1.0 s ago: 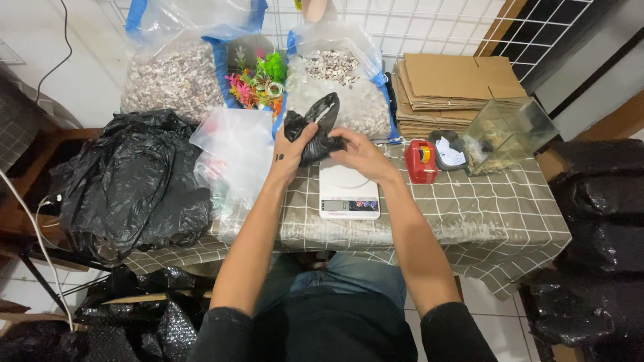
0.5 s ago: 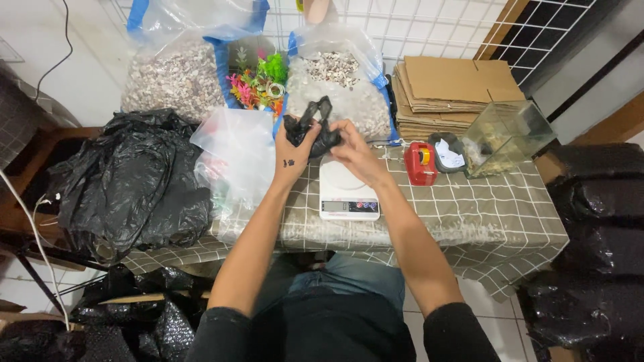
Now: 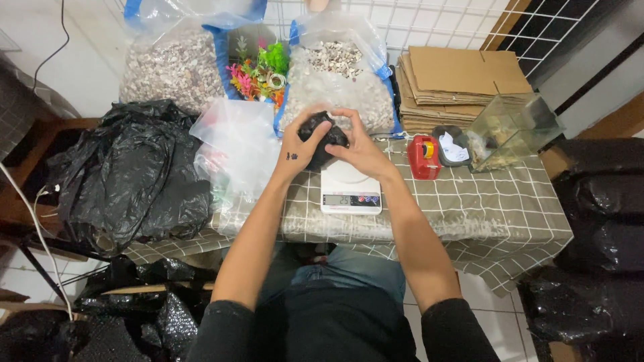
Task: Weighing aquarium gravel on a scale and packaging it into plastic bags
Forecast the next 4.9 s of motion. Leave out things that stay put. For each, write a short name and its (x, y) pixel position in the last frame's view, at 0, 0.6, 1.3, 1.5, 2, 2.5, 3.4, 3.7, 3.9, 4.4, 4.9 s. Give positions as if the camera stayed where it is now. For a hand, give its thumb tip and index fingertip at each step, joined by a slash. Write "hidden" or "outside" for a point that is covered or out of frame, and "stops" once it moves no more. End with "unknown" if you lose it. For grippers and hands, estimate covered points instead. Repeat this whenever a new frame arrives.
small filled black plastic bag: (323, 139) (327, 141) (339, 107) (337, 110) (337, 113) (335, 129) (340, 116) (343, 110) (344, 103) (344, 124) (317, 103)
left hand: (329, 119)/(329, 108) (311, 114)/(321, 129) (327, 123)/(330, 109) (325, 123)/(326, 110) (329, 125)/(327, 117) (325, 119)/(326, 112) (320, 118)/(309, 96) (337, 127)/(324, 103) (320, 117)/(317, 105) (346, 145)/(341, 135) (325, 117)/(319, 109)
right hand: (326, 150)/(334, 112) (335, 142)/(333, 107) (349, 114)/(352, 102) (346, 116)/(348, 105) (349, 114)/(347, 116) (339, 122)/(340, 119) (348, 113)/(352, 103) (359, 105)/(365, 96) (368, 106)/(380, 102) (356, 111)/(367, 110) (338, 119)/(350, 108)

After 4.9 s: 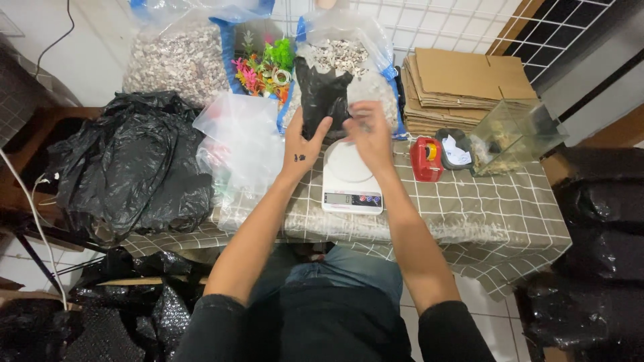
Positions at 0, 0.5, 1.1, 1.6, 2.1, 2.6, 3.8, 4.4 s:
small filled black plastic bag: (323, 101) (340, 105) (340, 113) (320, 131) (326, 140) (330, 134) (347, 134) (352, 147)
left hand: (331, 114)/(325, 106) (328, 120)/(338, 120) (335, 131)/(327, 102) (335, 107)/(315, 109) (335, 122)/(331, 113) (339, 115)/(331, 110) (334, 146)/(336, 125) (343, 160)/(348, 138)
right hand: (344, 117)/(355, 107) (352, 111)/(358, 107) (346, 121)/(349, 112) (328, 143)/(333, 129) (342, 149)/(344, 122) (347, 135)/(339, 112) (352, 133)/(361, 123) (361, 132)/(358, 125)

